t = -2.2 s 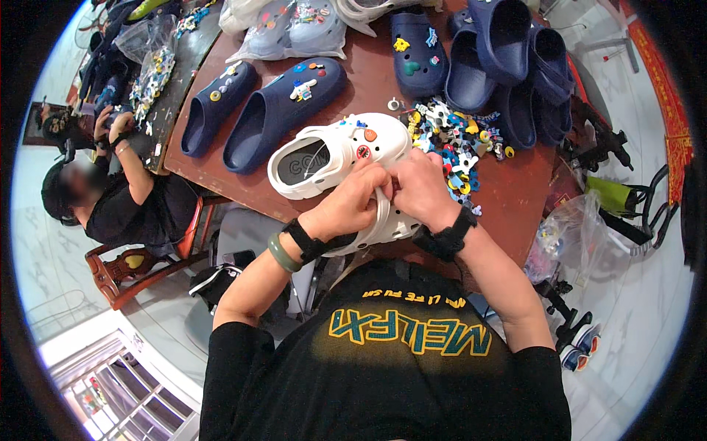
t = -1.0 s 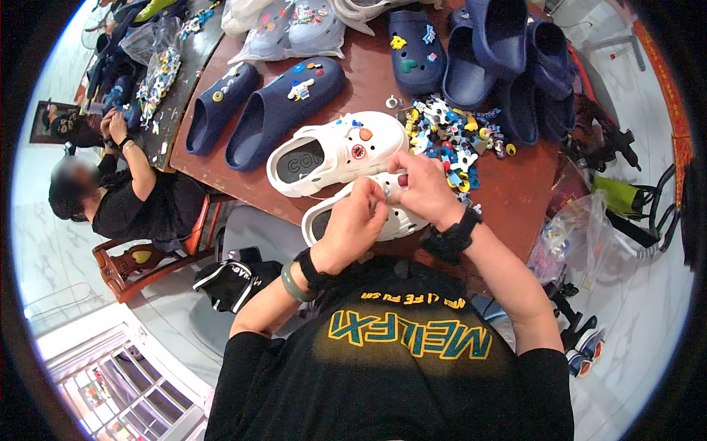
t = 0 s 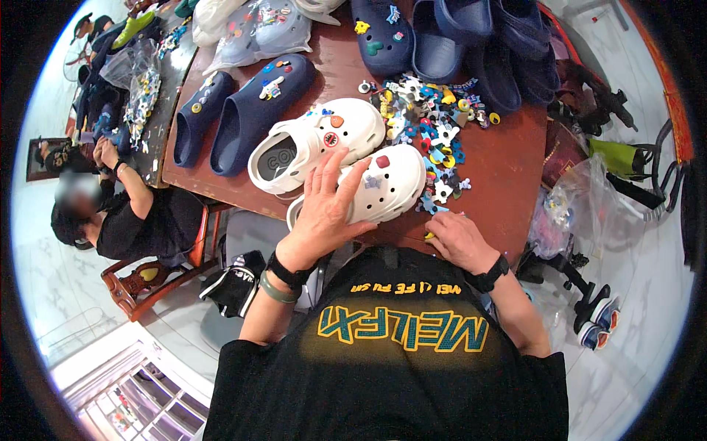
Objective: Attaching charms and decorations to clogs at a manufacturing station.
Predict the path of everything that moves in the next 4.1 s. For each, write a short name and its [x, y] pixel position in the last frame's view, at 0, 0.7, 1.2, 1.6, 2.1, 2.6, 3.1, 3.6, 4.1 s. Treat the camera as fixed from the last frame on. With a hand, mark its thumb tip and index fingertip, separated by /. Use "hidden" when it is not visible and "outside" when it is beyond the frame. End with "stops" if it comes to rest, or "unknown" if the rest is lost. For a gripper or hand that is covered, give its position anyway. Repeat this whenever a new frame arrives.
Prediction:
yellow ring charm: [430, 236] [392, 209] [370, 211] [371, 204] hidden hidden hidden hidden hidden
left hand: [368, 226]/[367, 161] [371, 221]/[366, 159] [376, 219]/[374, 161] [377, 223]/[377, 168] [379, 219]/[381, 169] [375, 221]/[372, 170] [392, 204]/[383, 165] stops
right hand: [431, 244]/[429, 226] [397, 215]/[398, 200] [381, 217]/[386, 209] [382, 206]/[385, 197] [389, 212]/[391, 207] [380, 215]/[385, 210] [429, 188]/[435, 184] [442, 194]/[436, 180] [406, 213]/[401, 196]

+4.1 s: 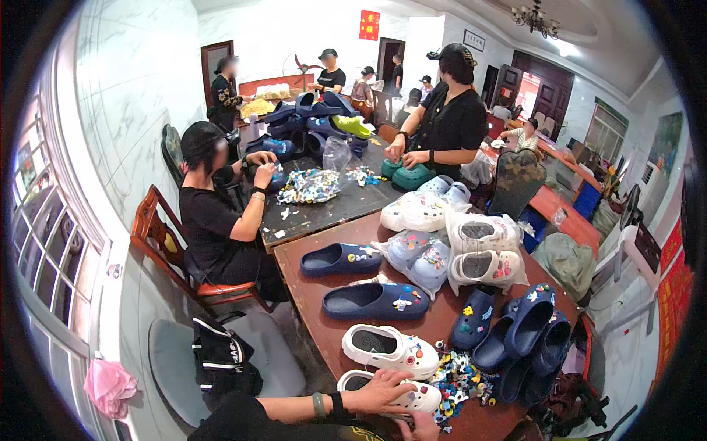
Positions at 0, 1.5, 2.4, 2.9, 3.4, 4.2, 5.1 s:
right hand: [402, 422]/[410, 411] [404, 427]/[415, 418] [407, 426]/[415, 416] [419, 419]/[420, 414] [421, 422]/[420, 414] [423, 415]/[422, 406] [420, 429]/[418, 421]

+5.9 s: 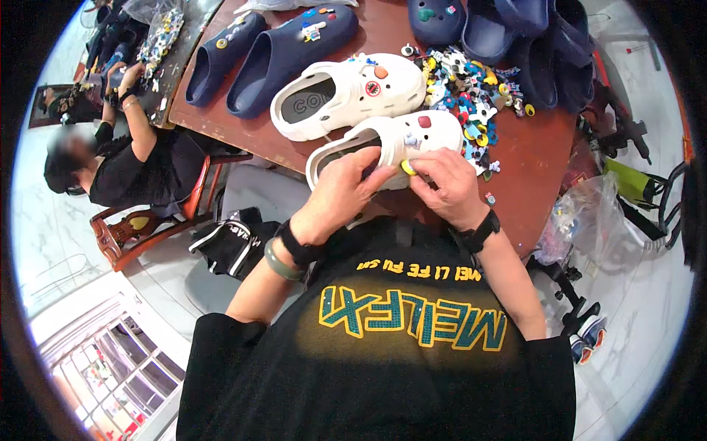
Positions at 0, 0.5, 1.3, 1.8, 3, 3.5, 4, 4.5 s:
white clog with dark red charm: [387, 151] [398, 149] [391, 149] [388, 148] [395, 150] [383, 133] [392, 149] [392, 149]
yellow ring charm: [408, 168] hidden hidden hidden hidden [399, 146] [408, 163] [408, 163]
left hand: [389, 165]/[384, 159] [417, 162]/[419, 156] [418, 161]/[408, 156] [410, 168]/[404, 166] [417, 163]/[419, 158] [390, 166]/[393, 160] [373, 218]/[400, 194] outside/[526, 428]
right hand: [415, 176]/[419, 165] [433, 175]/[429, 162] [421, 161]/[421, 156] [417, 171]/[416, 164] [426, 169]/[421, 159] [408, 173]/[411, 166] [500, 166]/[501, 162] [480, 142]/[487, 132]

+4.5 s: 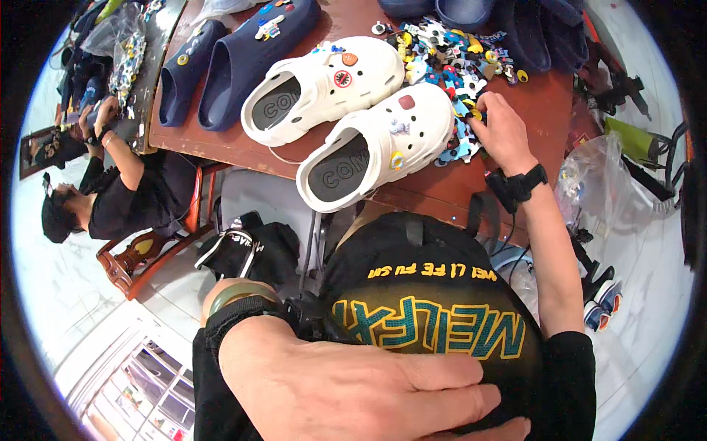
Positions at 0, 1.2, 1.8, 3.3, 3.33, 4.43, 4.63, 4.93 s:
white clog with dark red charm: [378, 147] [389, 142] [389, 144] [397, 137] [397, 136] [376, 139] [386, 135] [387, 139]
yellow ring charm: [482, 107] [422, 136] [421, 138] hidden hidden [403, 132] hidden hidden
left hand: outside [382, 187]/[388, 115] [390, 186]/[397, 122] [404, 171]/[407, 112] [406, 170]/[410, 111] [386, 175]/[378, 119] [392, 174]/[392, 117] [397, 168]/[395, 113]
right hand: [475, 120]/[481, 109] [430, 153]/[427, 143] [428, 151]/[426, 135] [436, 141]/[437, 133] [439, 142]/[441, 134] [408, 142]/[411, 133] [428, 146]/[423, 131] [415, 134]/[419, 130]

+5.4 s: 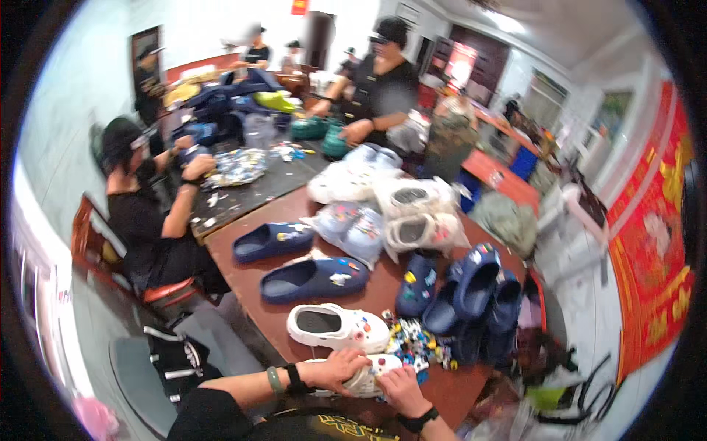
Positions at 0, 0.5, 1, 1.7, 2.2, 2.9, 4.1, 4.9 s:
small blue and white charm: hidden hidden hidden [412, 400] [393, 381] [369, 367] [365, 355] [371, 359]
left hand: [349, 394]/[370, 364] [336, 395]/[356, 362] [335, 392]/[359, 361] [333, 389]/[357, 359] [335, 393]/[361, 360] [339, 397]/[357, 357] [343, 389]/[352, 350] [357, 391]/[362, 359]
right hand: [381, 386]/[380, 382] [371, 387]/[375, 381] [371, 386]/[376, 385] [416, 405]/[417, 400] [394, 387]/[398, 380] [375, 371]/[372, 365] [367, 361]/[369, 360] [372, 364]/[373, 359]

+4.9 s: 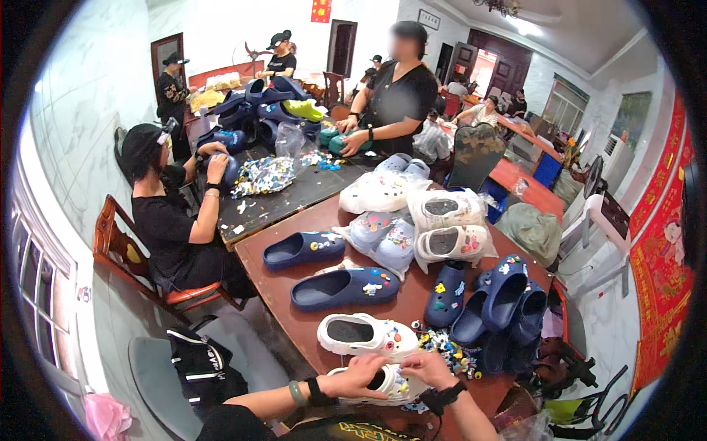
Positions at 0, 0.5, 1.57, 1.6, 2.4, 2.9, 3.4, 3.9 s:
small round blue charm: hidden hidden hidden hidden hidden [432, 414] [402, 352] [399, 346]
left hand: [385, 399]/[392, 368] [390, 370]/[393, 380] [386, 387]/[366, 386] [384, 383]/[365, 382] [381, 384]/[369, 380] [362, 366]/[355, 366] [369, 345]/[360, 333] [380, 349]/[377, 345]
right hand: [400, 373]/[402, 368] [400, 377]/[397, 370] [432, 408]/[435, 399] [429, 412]/[434, 401] [424, 436]/[423, 432] [437, 419]/[438, 416] [407, 357]/[408, 354] [403, 346]/[405, 339]

